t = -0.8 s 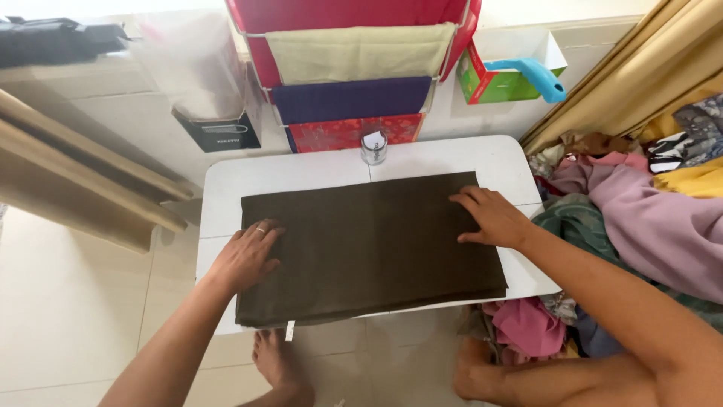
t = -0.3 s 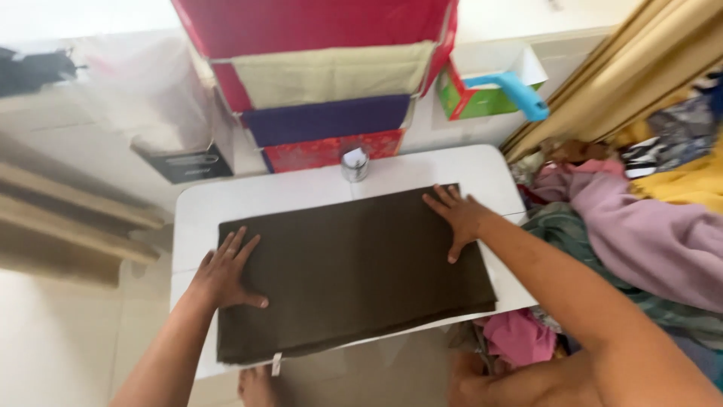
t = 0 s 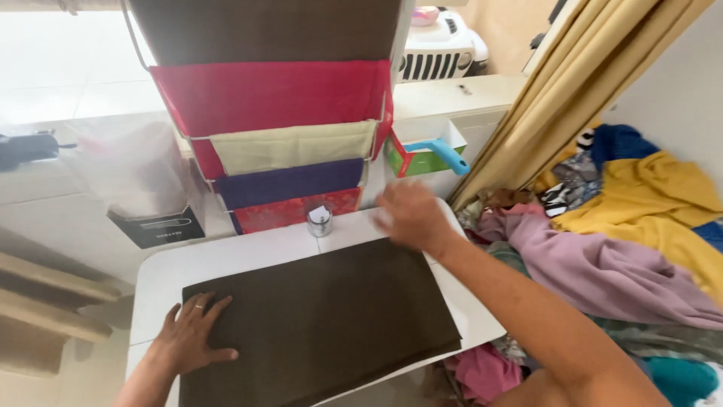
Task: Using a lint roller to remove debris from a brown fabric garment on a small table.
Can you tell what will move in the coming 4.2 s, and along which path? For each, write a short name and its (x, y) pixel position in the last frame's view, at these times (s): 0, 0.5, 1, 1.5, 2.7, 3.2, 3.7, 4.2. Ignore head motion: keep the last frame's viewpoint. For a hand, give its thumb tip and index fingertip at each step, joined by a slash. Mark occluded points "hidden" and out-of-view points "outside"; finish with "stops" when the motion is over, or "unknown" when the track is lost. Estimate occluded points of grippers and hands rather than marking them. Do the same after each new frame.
blue lint roller: (429, 148) (431, 130) (340, 276) (389, 266) (345, 292) (421, 275) (365, 294) (390, 299)
left hand: (236, 361)/(228, 300) (215, 332)/(204, 298) (202, 366)/(208, 311) stops
right hand: (378, 220)/(389, 203) (441, 149)/(455, 112) (363, 269)/(348, 261) (406, 257)/(390, 247) (360, 286)/(347, 277) (434, 272)/(420, 263) (384, 290)/(369, 282) (415, 301)/(398, 289)

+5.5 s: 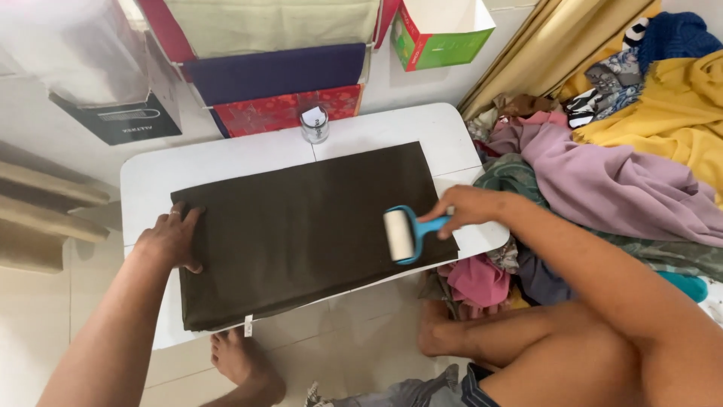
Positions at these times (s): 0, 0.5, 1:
blue lint roller: (408, 233) (444, 230) (312, 257)
left hand: (197, 274)/(198, 212) (204, 278)/(197, 250) (200, 306)/(205, 301)
right hand: (440, 238)/(421, 223) (470, 236)/(455, 222) (331, 258)/(318, 247)

